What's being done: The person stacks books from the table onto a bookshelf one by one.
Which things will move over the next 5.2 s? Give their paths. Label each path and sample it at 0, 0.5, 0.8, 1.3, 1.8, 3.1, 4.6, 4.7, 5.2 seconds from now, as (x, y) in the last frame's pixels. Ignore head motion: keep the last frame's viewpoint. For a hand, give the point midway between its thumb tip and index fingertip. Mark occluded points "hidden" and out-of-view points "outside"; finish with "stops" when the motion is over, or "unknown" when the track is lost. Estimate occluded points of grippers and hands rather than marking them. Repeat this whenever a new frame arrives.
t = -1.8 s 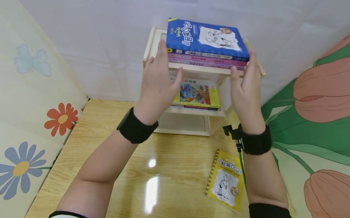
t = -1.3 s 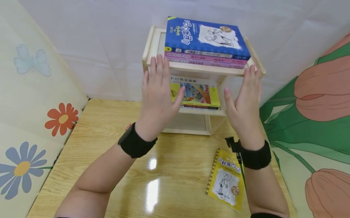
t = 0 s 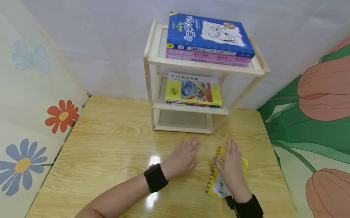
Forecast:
yellow diary book: (227, 177) (227, 177) (227, 176) (226, 177) (217, 171) (201, 158) (195, 141) (196, 139) (207, 127)
right hand: (216, 150) (211, 166) (208, 168) (208, 171) (200, 174) (209, 168) (211, 149) (213, 148) (226, 138)

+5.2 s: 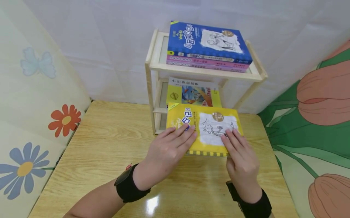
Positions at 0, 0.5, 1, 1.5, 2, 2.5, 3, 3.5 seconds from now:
yellow diary book: (204, 130) (213, 110) (216, 78) (214, 61) (211, 59) (212, 52) (214, 49) (213, 42)
left hand: (188, 138) (195, 123) (196, 94) (196, 72) (193, 70) (189, 64) (188, 59) (189, 59)
right hand: (225, 142) (238, 126) (239, 93) (238, 77) (239, 73) (246, 61) (240, 74) (235, 69)

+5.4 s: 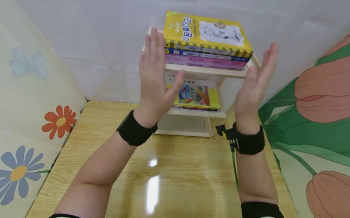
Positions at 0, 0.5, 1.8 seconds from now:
left hand: (167, 51) (160, 41) (162, 47)
right hand: (259, 54) (240, 54) (234, 56)

